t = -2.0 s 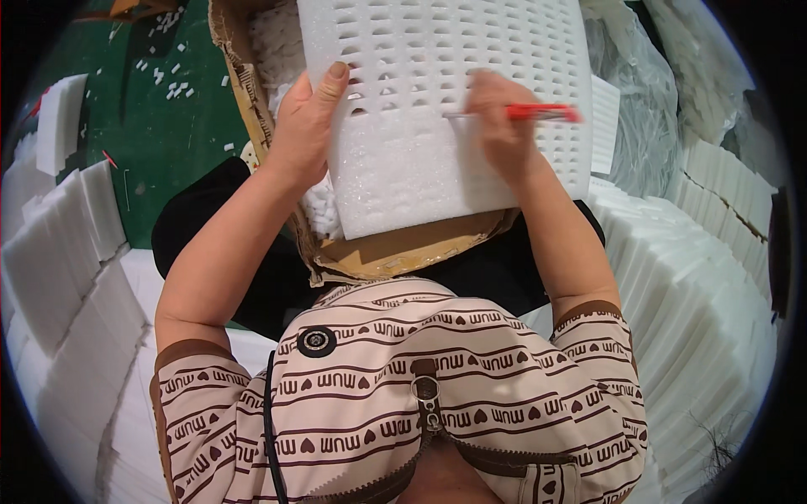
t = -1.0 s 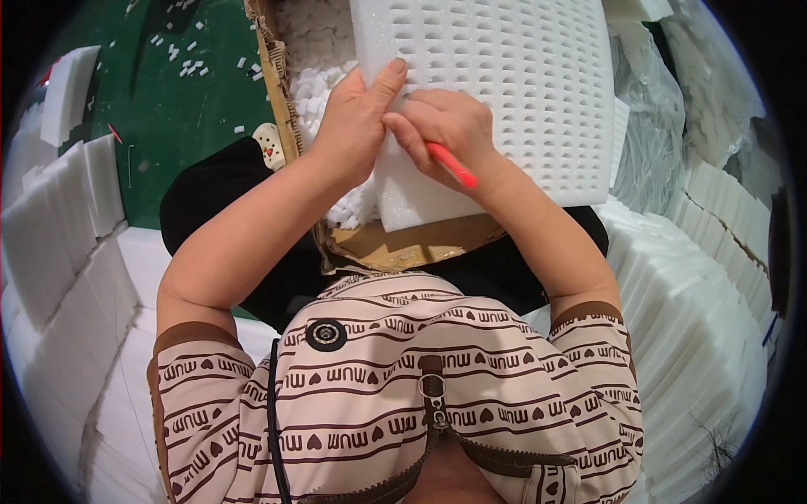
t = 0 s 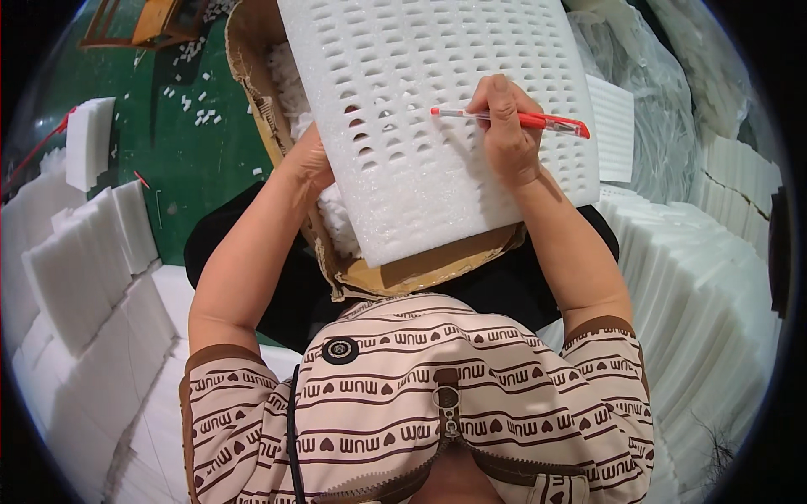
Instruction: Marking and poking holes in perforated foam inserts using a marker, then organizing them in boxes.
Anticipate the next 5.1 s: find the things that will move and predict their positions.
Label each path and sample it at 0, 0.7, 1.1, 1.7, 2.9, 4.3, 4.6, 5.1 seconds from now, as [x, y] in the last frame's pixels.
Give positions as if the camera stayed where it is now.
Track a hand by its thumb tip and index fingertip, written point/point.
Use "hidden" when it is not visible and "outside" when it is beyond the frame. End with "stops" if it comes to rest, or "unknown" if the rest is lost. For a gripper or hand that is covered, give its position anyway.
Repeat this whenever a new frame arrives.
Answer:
white perforated foam sheet: [444, 107] [429, 103] [454, 95] [426, 112] [451, 100] [454, 100] [466, 101] [452, 102]
red pen: [512, 118] [500, 105] [523, 89] [502, 100] [531, 109] [478, 124] [447, 138] [528, 132]
left hand: [363, 117]/[377, 109] [350, 71]/[396, 57] [333, 97]/[384, 89] [334, 81]/[390, 54] [346, 122]/[361, 115] [351, 95]/[376, 108] [363, 97]/[381, 110] [341, 94]/[363, 100]
right hand: [493, 80]/[473, 119] [495, 60]/[462, 106] [522, 47]/[483, 85] [499, 54]/[467, 99] [513, 67]/[485, 112] [420, 113]/[433, 142] [407, 119]/[418, 146] [494, 100]/[490, 141]

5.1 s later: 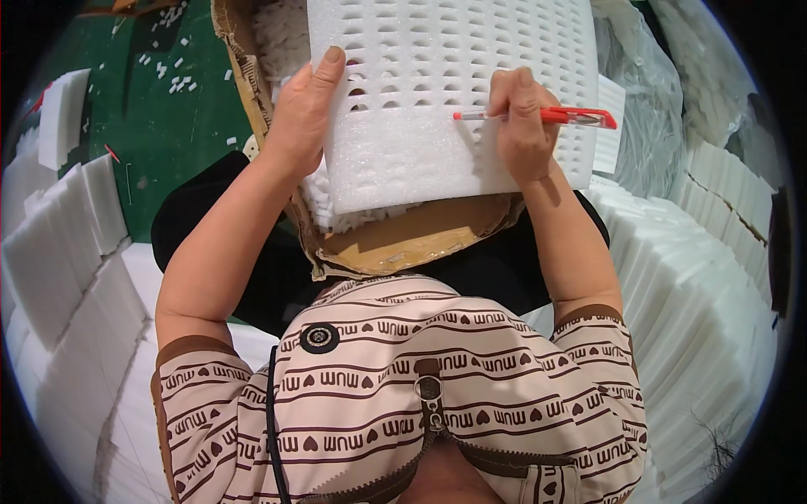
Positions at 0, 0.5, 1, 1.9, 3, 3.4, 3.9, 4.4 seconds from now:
white perforated foam sheet: [456, 76] [458, 78] [461, 71] [455, 57] [461, 61] [470, 59] [458, 57] [460, 59]
red pen: [537, 115] [471, 136] [466, 120] [545, 84] [440, 136] [423, 135] [545, 96] [532, 106]
left hand: [338, 56]/[359, 66] [355, 60]/[364, 78] [359, 58]/[365, 78] [365, 83]/[363, 80] [373, 71]/[371, 65] [379, 70]/[379, 65] [366, 74]/[363, 73] [369, 76]/[364, 66]
right hand: [506, 79]/[495, 119] [438, 107]/[455, 129] [424, 104]/[434, 125] [538, 46]/[512, 87] [410, 92]/[422, 116] [383, 100]/[392, 116] [528, 58]/[509, 100] [434, 94]/[446, 118]

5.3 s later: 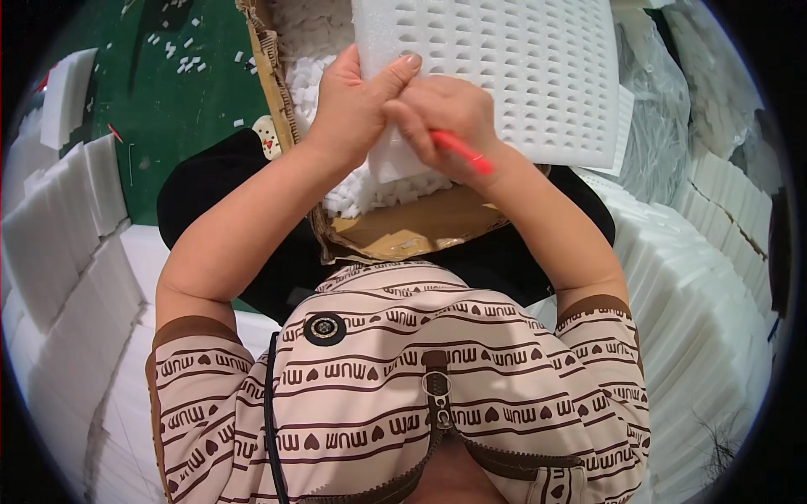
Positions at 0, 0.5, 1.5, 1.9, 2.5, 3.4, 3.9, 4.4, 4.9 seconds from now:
white perforated foam sheet: [489, 53] [479, 48] [483, 51] [491, 50] [477, 31] [485, 26] [483, 24] outside outside
red pen: [448, 142] [560, 111] [515, 129] [482, 142] [566, 88] [541, 106] [513, 116] [536, 99] [522, 66]
left hand: [410, 63]/[405, 53] [381, 52]/[378, 50] [402, 58]/[398, 48] [420, 49]/[412, 36] [394, 65]/[387, 60] [396, 52]/[394, 42] [403, 57]/[397, 45] [346, 31]/[348, 24] outside
right hand: [437, 97]/[437, 122] [539, 75]/[523, 110] [424, 107]/[441, 126] [431, 108]/[440, 131] [562, 55]/[542, 92] [477, 85]/[479, 99] [448, 100]/[445, 111] [511, 70]/[504, 107] [507, 33]/[481, 40]

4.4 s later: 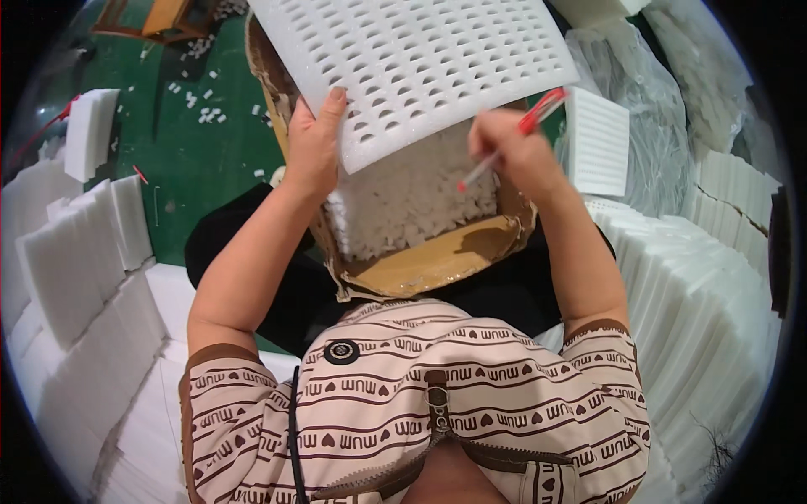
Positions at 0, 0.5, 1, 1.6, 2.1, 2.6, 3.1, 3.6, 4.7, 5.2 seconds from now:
white perforated foam sheet: [410, 31] outside outside [338, 55] [396, 39] outside outside outside [641, 144] [615, 153]
red pen: [514, 136] [503, 106] [485, 109] [501, 116] [570, 75] [572, 81] [544, 89] [629, 98] [601, 190] [584, 201]
worn cardboard box of foam scraps: [393, 164] [393, 164] [393, 164] [393, 164] [393, 164] [393, 164] [393, 164] [393, 164] [470, 120] [459, 107]
left hand: [346, 93]/[348, 84] [297, 66]/[343, 49] [348, 73]/[380, 58] [276, 66]/[341, 37] [221, 80]/[278, 47] [421, 165]/[438, 158] [344, 80]/[358, 70] [332, 83]/[342, 67] [434, 275]/[463, 240] [433, 279]/[461, 235]
right hand: [490, 114]/[487, 149] [486, 78]/[465, 87] [483, 80]/[463, 79] [492, 94]/[477, 96] [500, 81]/[493, 85] [555, 64]/[545, 64] [527, 72]/[509, 69] [630, 73]/[615, 66] [619, 171]/[612, 168] [597, 186]/[593, 183]

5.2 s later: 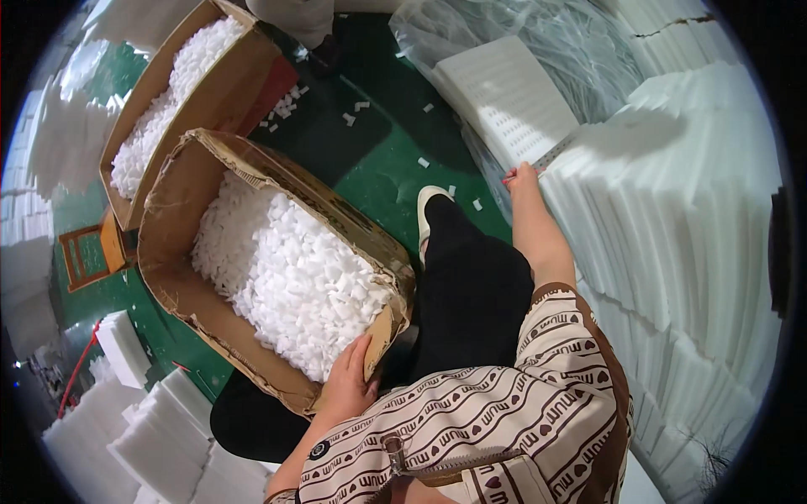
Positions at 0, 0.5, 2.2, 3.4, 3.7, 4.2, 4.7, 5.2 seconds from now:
white perforated foam sheet: [509, 101] [508, 104] [515, 93] [517, 103] [512, 105] [511, 99] [514, 98] [526, 113]
red pen: [514, 174] [518, 180] [504, 162] [503, 167] [515, 180] [455, 113] [448, 95] [453, 102]
right hand: [516, 149]/[511, 149] [518, 166]/[516, 164] [513, 144]/[503, 149] [514, 152]/[513, 158] [518, 174]/[518, 177] [460, 123]/[457, 114] [432, 94]/[429, 87] [441, 97]/[438, 90]

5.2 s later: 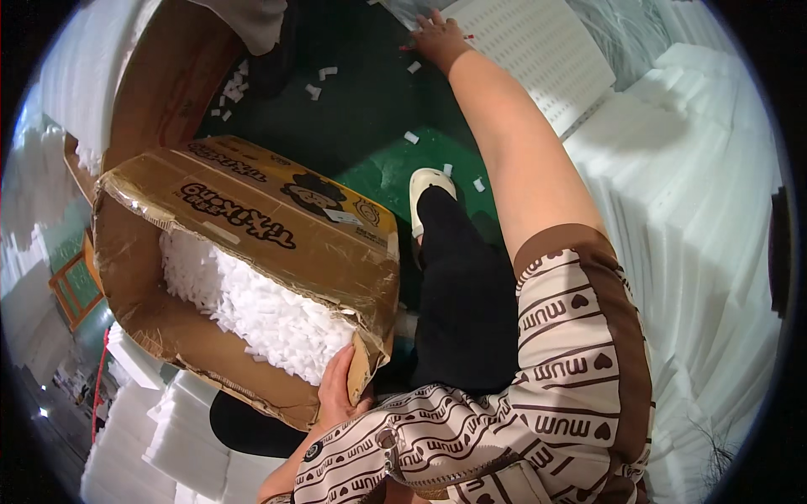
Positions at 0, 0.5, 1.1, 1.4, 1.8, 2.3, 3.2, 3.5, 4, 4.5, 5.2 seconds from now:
red pen: [436, 42] [442, 41] [441, 44] [458, 48] [509, 68] [450, 67] [187, 141] [200, 118] [199, 251] [210, 318] [184, 246]
worn cardboard box of foam scraps: [246, 275] [246, 276] [246, 277] [249, 274] [253, 275] [248, 276] [245, 209] [247, 192] [243, 259] [234, 303] [234, 303]
white perforated foam sheet: hidden hidden hidden hidden hidden hidden [383, 470] [386, 465] [383, 468] [292, 472] outside
right hand: [420, 37]/[417, 29] [432, 39]/[432, 36] [433, 41]/[434, 40] [455, 47]/[454, 39] [506, 63]/[501, 45] [480, 125]/[472, 117] [190, 145]/[166, 151] [213, 127]/[192, 135] [207, 250]/[192, 257] [216, 312]/[207, 325] [158, 269]/[171, 254]

